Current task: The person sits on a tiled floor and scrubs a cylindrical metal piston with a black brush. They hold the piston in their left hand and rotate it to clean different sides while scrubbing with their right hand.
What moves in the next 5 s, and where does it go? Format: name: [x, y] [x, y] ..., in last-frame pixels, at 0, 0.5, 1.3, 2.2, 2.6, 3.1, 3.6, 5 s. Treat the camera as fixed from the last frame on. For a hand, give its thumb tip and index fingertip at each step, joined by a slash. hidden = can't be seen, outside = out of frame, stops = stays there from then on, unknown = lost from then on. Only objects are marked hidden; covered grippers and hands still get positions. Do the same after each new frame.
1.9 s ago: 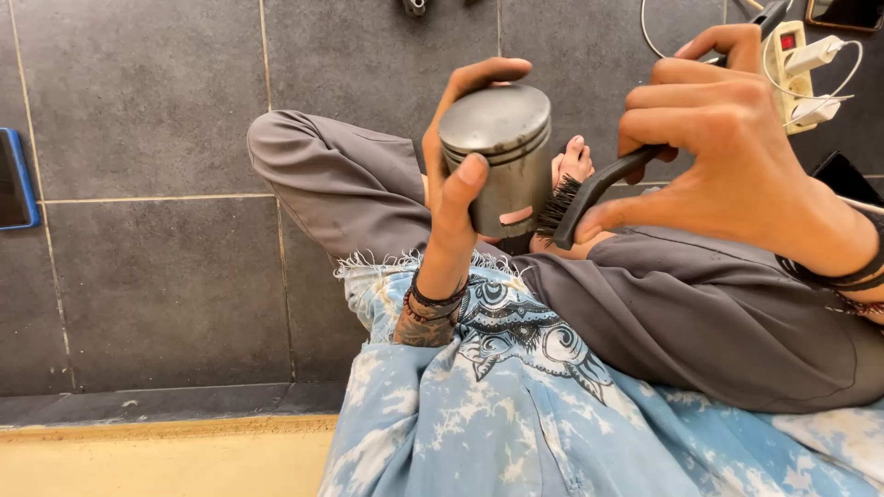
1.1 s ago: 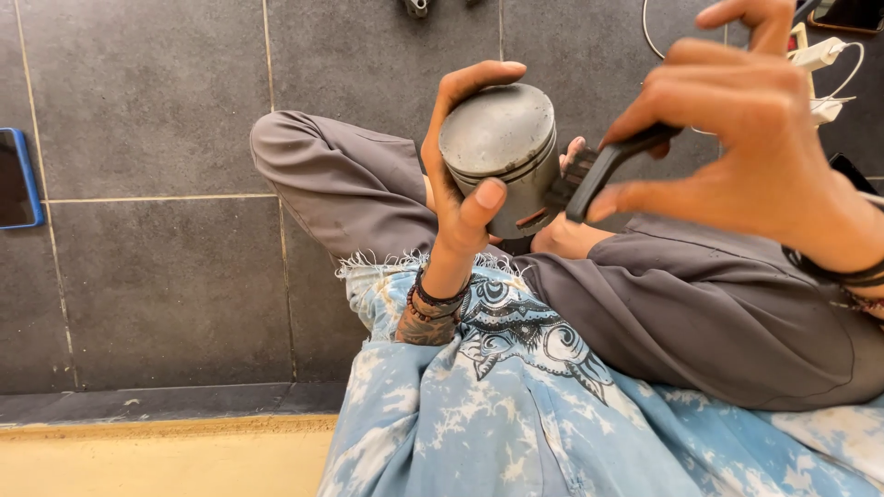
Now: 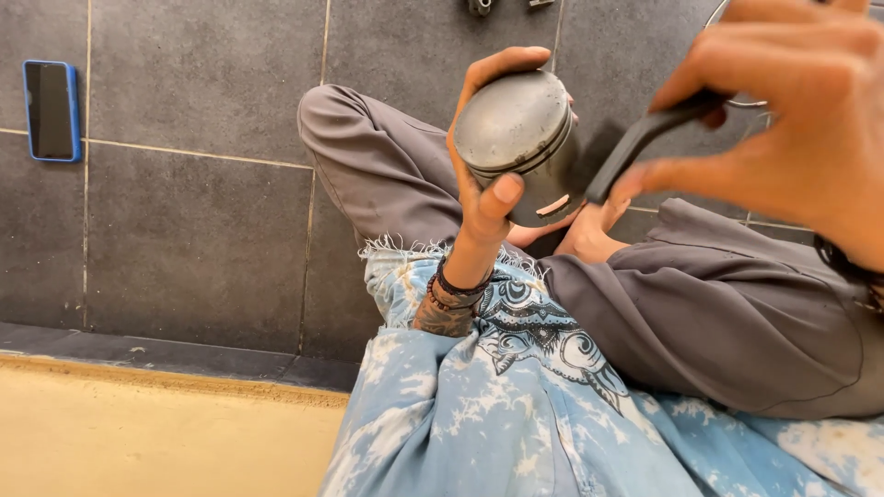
gray metal piston: [524, 146] [538, 141] [553, 136] [537, 144] [528, 141] [535, 133] [533, 121] [548, 134]
black scrub brush: [663, 119] [665, 131] [700, 102] [670, 152] [664, 148] [673, 143] [668, 136] [668, 150]
left hand: [515, 180]/[535, 64] [541, 166]/[550, 60] [558, 174]/[561, 52] [543, 192]/[563, 81] [528, 187]/[547, 77] [543, 168]/[550, 68] [540, 140]/[542, 58] [570, 163]/[568, 69]
right hand: [603, 199]/[675, 120] [603, 212]/[679, 132] [627, 155]/[738, 113] [589, 222]/[706, 165] [595, 225]/[693, 162] [599, 227]/[699, 156] [603, 215]/[688, 152] [605, 225]/[691, 162]

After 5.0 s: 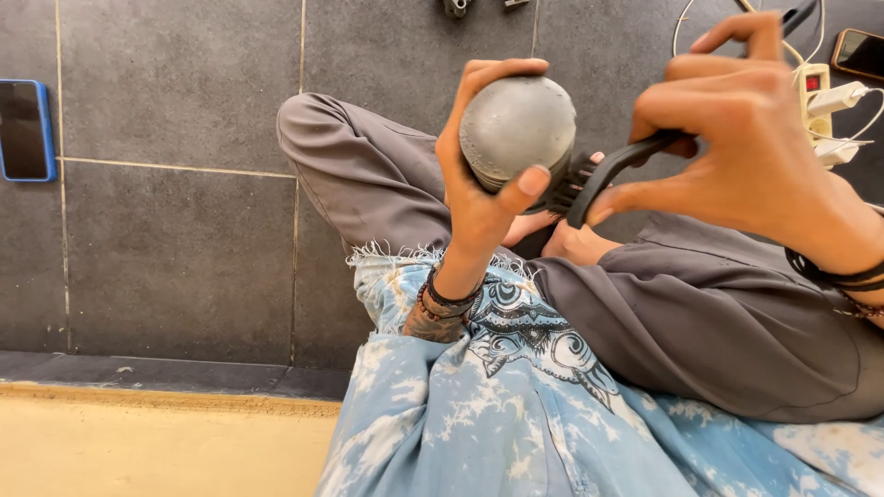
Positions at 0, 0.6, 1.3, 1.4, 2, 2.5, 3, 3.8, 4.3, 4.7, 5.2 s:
gray metal piston: [518, 141] [507, 145] [510, 144] [501, 140] [531, 149] [542, 151] [536, 150] [497, 139] [514, 122] [522, 139] [532, 154]
black scrub brush: [641, 149] [633, 152] [635, 152] [629, 152] [650, 143] [662, 141] [653, 147] [630, 153] [674, 106] [673, 117] [677, 140]
left hand: [540, 170]/[536, 74] [519, 173]/[524, 75] [521, 166]/[528, 74] [511, 157]/[517, 71] [555, 177]/[549, 79] [565, 179]/[551, 81] [557, 173]/[554, 78] [509, 155]/[505, 67] [460, 131]/[494, 41] [503, 200]/[500, 47] [512, 217]/[521, 76]
right hand: [583, 226]/[664, 160] [576, 226]/[667, 162] [578, 221]/[660, 159] [580, 230]/[662, 161] [600, 228]/[689, 151] [609, 221]/[705, 152] [600, 235]/[691, 152] [569, 230]/[665, 160] [611, 174]/[748, 118] [628, 188]/[678, 115] [635, 243]/[675, 132]

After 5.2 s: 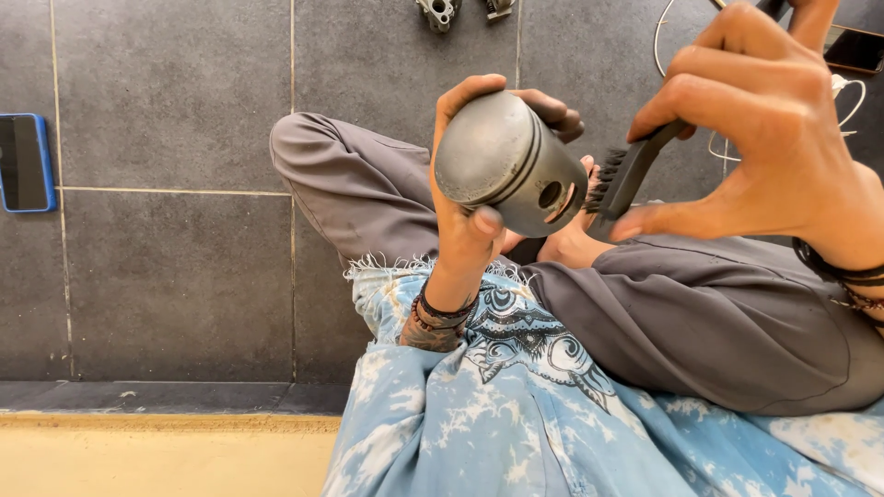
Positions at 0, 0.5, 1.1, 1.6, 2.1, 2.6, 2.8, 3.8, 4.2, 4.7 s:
black scrub brush: [652, 142] [631, 185] [655, 154] [611, 209] [640, 172] [612, 213] [649, 152] [647, 157] [615, 193] [631, 168]
left hand: [491, 225]/[495, 89] [528, 230]/[501, 90] [524, 237]/[497, 92] [516, 240]/[490, 95] [519, 248]/[490, 100] [520, 255]/[496, 105] [506, 245]/[478, 99] [509, 246]/[473, 95] [506, 228]/[469, 92] [498, 231]/[464, 90]
right hand: [618, 244]/[650, 135] [571, 280]/[636, 171] [589, 257]/[671, 126] [553, 295]/[637, 185] [570, 248]/[656, 157] [557, 294]/[631, 198] [584, 267]/[668, 137] [586, 260]/[671, 133] [544, 256]/[630, 169] [572, 257]/[649, 142]

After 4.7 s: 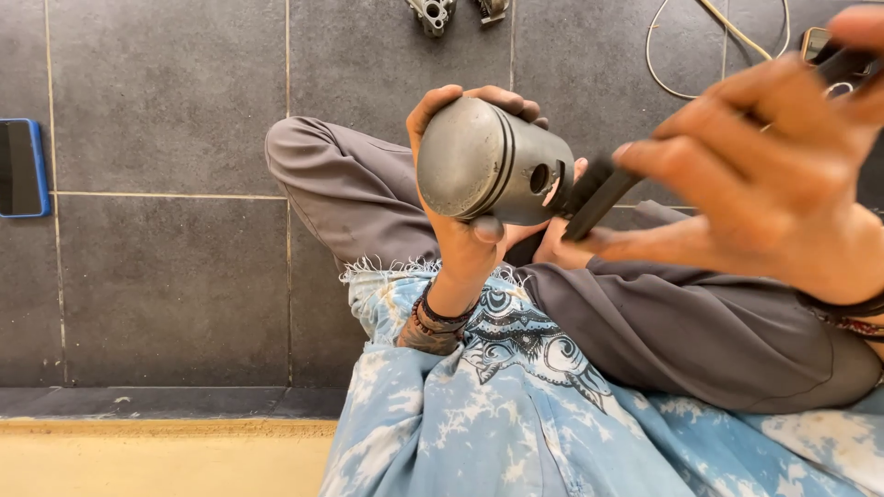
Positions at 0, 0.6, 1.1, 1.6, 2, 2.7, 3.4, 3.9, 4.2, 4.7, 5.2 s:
gray metal piston: [493, 162] [504, 175] [502, 191] [507, 192] [518, 186] [523, 171] [539, 178] [546, 175] [549, 178] [549, 169] [543, 174]
black scrub brush: [624, 175] [613, 207] [631, 169] [608, 235] [621, 205] [645, 178] [666, 179] [627, 227] [629, 231] [675, 159] [622, 230]
left hand: [494, 239]/[459, 100] [481, 228]/[490, 106] [466, 246]/[501, 123] [478, 257]/[503, 128] [512, 251]/[523, 123] [491, 244]/[495, 103] [522, 260]/[524, 112] [551, 248]/[533, 110] [549, 252]/[539, 114] [539, 247]/[538, 103] [532, 254]/[533, 110]
right hand: [568, 263]/[641, 149] [554, 288]/[613, 196] [580, 268]/[633, 162] [566, 323]/[616, 218] [575, 308]/[626, 186] [576, 273]/[652, 152] [620, 288]/[682, 144] [599, 316]/[637, 200] [585, 328]/[641, 203] [634, 279]/[692, 122] [575, 335]/[637, 196]

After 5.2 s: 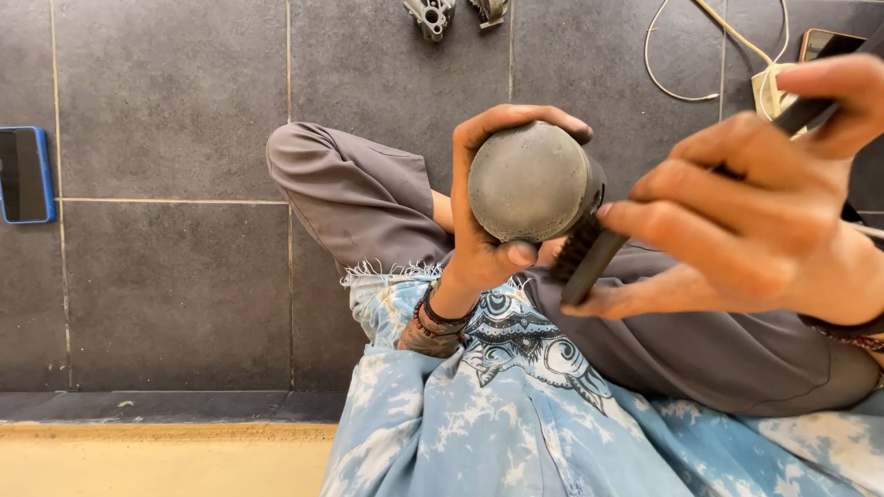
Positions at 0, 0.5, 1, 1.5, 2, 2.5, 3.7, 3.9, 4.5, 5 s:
gray metal piston: [533, 182] [528, 175] [529, 184] [526, 191] [520, 210] [522, 198] [528, 200] [522, 185] [523, 177] [524, 167]
black scrub brush: [613, 236] [650, 161] [611, 235] [644, 172] [608, 248] [649, 161] [618, 226] [640, 165] [621, 194] [627, 182]
left hand: [523, 260]/[523, 119] [522, 247]/[517, 112] [519, 265]/[519, 121] [525, 263]/[531, 130] [504, 262]/[548, 158] [510, 250]/[538, 139] [516, 260]/[539, 143] [518, 252]/[522, 127] [518, 251]/[518, 115] [529, 245]/[518, 102]
right hand: [568, 340]/[628, 202] [603, 276]/[664, 130] [570, 329]/[629, 200] [593, 288]/[650, 149] [572, 359]/[619, 219] [604, 286]/[662, 135] [559, 331]/[617, 198] [602, 292]/[664, 138] [566, 297]/[634, 178] [560, 294]/[648, 160]

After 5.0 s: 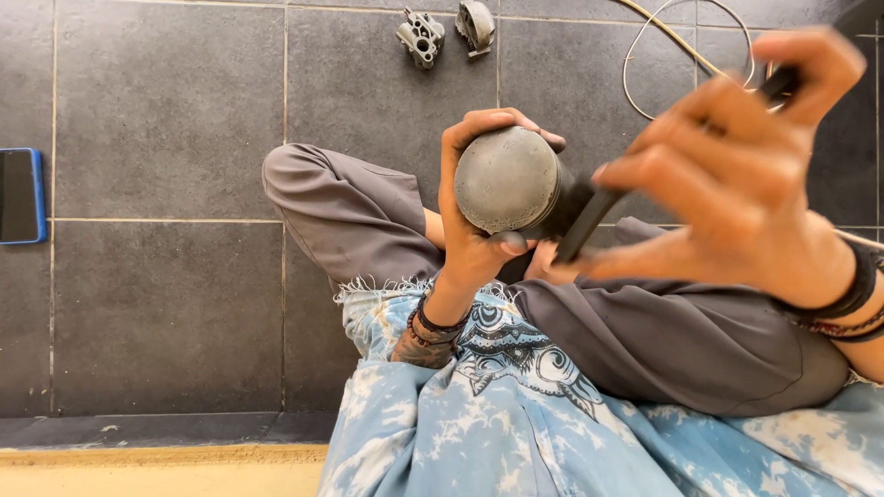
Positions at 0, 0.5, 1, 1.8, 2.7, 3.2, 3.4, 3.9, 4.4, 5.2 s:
gray metal piston: [512, 182] [508, 170] [501, 175] [496, 177] [498, 191] [511, 208] [505, 217] [502, 225] [500, 235] [513, 236]
black scrub brush: [606, 196] [588, 208] [578, 220] [589, 203] [592, 239] [624, 213] [622, 222] [617, 244] [616, 233] [626, 212]
left hand: [518, 253]/[506, 125] [504, 236]/[479, 114] [491, 238]/[472, 120] [483, 245]/[464, 126] [457, 256]/[478, 125] [455, 260]/[512, 138] [444, 264]/[511, 146] [427, 226]/[511, 159] [429, 284]/[509, 170] [454, 298]/[526, 176]
right hand: [548, 301]/[625, 176] [528, 283]/[608, 191] [526, 272]/[599, 206] [531, 291]/[607, 188] [545, 319]/[605, 225] [587, 314]/[628, 200] [585, 311]/[621, 212] [595, 347]/[617, 238] [589, 325]/[612, 228] [591, 317]/[622, 207]

